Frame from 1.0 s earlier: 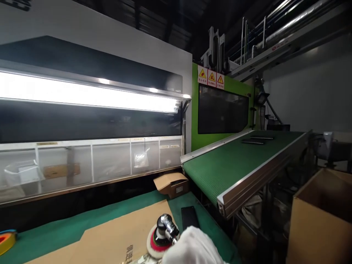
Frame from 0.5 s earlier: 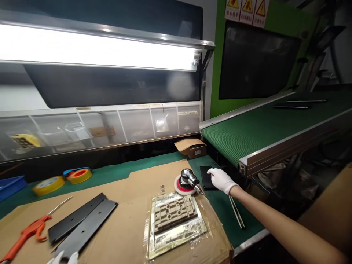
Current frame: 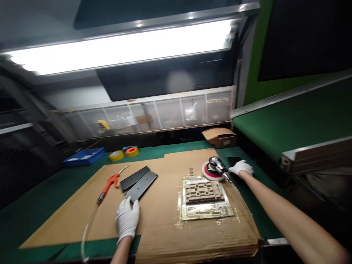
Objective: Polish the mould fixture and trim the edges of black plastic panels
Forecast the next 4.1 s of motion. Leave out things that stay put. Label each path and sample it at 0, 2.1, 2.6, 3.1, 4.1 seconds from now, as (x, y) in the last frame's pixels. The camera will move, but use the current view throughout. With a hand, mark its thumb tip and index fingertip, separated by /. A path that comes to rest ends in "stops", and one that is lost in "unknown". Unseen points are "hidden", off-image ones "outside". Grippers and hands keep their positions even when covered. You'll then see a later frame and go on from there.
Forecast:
black plastic panel: (237, 165) outside outside outside outside
cream-handled utility knife: (272, 210) (272, 210) (269, 232) (266, 255) outside
left hand: (135, 201)/(130, 199) outside outside outside outside

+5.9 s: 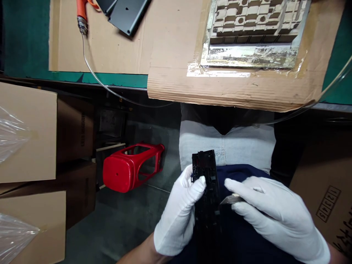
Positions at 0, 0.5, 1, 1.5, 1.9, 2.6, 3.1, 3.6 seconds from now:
black plastic panel: (208, 205) (213, 199) (214, 190) (198, 207) (205, 212) (204, 211) (205, 211) (188, 156)
cream-handled utility knife: (241, 197) (249, 167) (251, 169) (238, 183) (236, 204) (237, 205) (237, 202) (338, 109)
left hand: (211, 178)/(209, 174) (200, 215)/(200, 212) (205, 211)/(215, 212) (197, 178)/(195, 164) (201, 178)/(200, 186) (202, 177)/(199, 166) (201, 179)/(201, 176) (180, 140)/(180, 122)
right hand: (238, 202)/(226, 183) (228, 153)/(213, 147) (225, 160)/(223, 173) (228, 185)/(214, 180) (232, 212)/(221, 192) (232, 211)/(224, 192) (229, 207)/(220, 191) (318, 118)/(322, 105)

